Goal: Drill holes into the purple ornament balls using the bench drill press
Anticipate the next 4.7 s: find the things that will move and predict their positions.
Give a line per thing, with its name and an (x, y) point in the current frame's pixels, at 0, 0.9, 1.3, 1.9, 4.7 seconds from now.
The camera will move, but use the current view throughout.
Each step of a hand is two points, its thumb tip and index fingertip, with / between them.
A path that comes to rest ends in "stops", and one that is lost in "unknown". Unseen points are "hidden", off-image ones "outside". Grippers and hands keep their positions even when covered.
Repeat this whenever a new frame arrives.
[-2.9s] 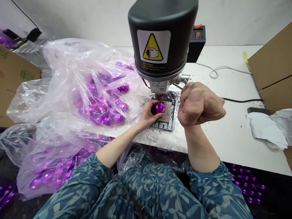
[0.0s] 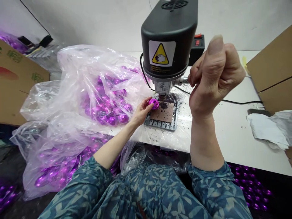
shiny purple ornament ball: (154, 104) (163, 108) (164, 108) (163, 107) hidden
left hand: (153, 103)/(152, 98) (164, 113)/(160, 103) stops
right hand: (218, 37)/(200, 79) (211, 49)/(195, 76) (206, 61)/(190, 91) (191, 94)/(189, 110) (210, 53)/(200, 90)

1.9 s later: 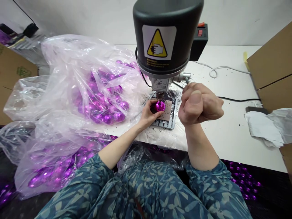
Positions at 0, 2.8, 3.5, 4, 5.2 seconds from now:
drill press feed lever: (188, 80) (189, 72) (187, 76) (189, 77) (190, 77)
shiny purple ornament ball: hidden hidden (142, 107) (149, 105) (160, 107)
right hand: (192, 93)/(188, 110) (220, 41)/(202, 88) (223, 44)/(203, 90) (218, 51)/(201, 89) (225, 61)/(203, 90)

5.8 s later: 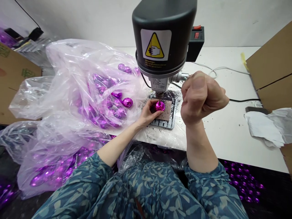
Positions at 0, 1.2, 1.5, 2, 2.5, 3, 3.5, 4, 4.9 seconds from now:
shiny purple ornament ball: (160, 106) (158, 108) (165, 154) hidden hidden hidden hidden hidden hidden
shiny purple ornament ball: (128, 103) (128, 103) (128, 103) (127, 102) (146, 108) (155, 104) (160, 107) stops
left hand: (163, 111)/(158, 102) (162, 114)/(156, 105) (163, 163)/(168, 160) (132, 98)/(130, 97) (143, 103)/(144, 101) (157, 104)/(154, 98) (161, 112)/(158, 101) stops
right hand: (196, 79)/(191, 104) (213, 29)/(196, 73) unknown

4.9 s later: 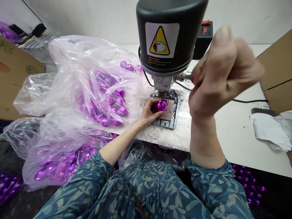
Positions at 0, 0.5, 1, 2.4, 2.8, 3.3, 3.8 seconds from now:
drill press feed lever: (190, 75) (187, 76) (188, 74) (191, 76) (190, 76) (190, 77) (189, 81)
shiny purple ornament ball: (162, 106) (162, 156) hidden hidden hidden hidden hidden
left hand: (164, 111)/(159, 101) (165, 164)/(168, 159) (122, 94)/(123, 89) (164, 108)/(159, 100) (165, 111)/(161, 101) stops

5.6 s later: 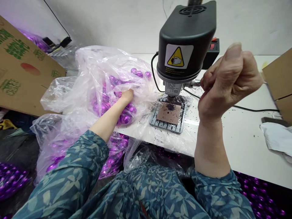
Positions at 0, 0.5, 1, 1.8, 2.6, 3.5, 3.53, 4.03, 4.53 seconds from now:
shiny purple ornament ball: hidden (162, 109) (166, 109) (170, 110) (170, 111) (171, 161) (170, 159) hidden hidden
left hand: (133, 95)/(133, 92) (162, 110)/(160, 103) (169, 112)/(163, 105) (171, 116)/(169, 106) (172, 116)/(169, 106) (170, 171)/(176, 171) (169, 169)/(176, 171) (139, 100)/(142, 97) unknown
right hand: (236, 47)/(215, 85) (236, 50)/(215, 87) (231, 55)/(216, 87) (219, 73)/(210, 103) (200, 103)/(201, 118) (236, 50)/(214, 88) (235, 49)/(214, 88) (236, 46)/(216, 88) (231, 51)/(214, 89)

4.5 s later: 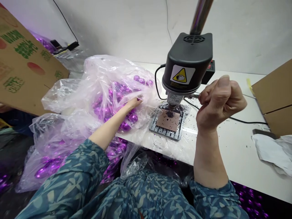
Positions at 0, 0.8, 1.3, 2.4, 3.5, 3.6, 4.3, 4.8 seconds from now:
shiny purple ornament ball: hidden (155, 113) (164, 114) (169, 118) (166, 124) (169, 156) hidden hidden
shiny purple ornament ball: hidden (137, 111) (137, 111) (137, 111) (137, 111) (137, 111) (135, 110) (153, 112)
right hand: (224, 76)/(211, 103) (226, 80)/(209, 103) (223, 84)/(210, 106) (207, 104)/(203, 120) (222, 77)/(212, 102) (230, 81)/(213, 100) (224, 76)/(212, 102) (225, 81)/(211, 104)

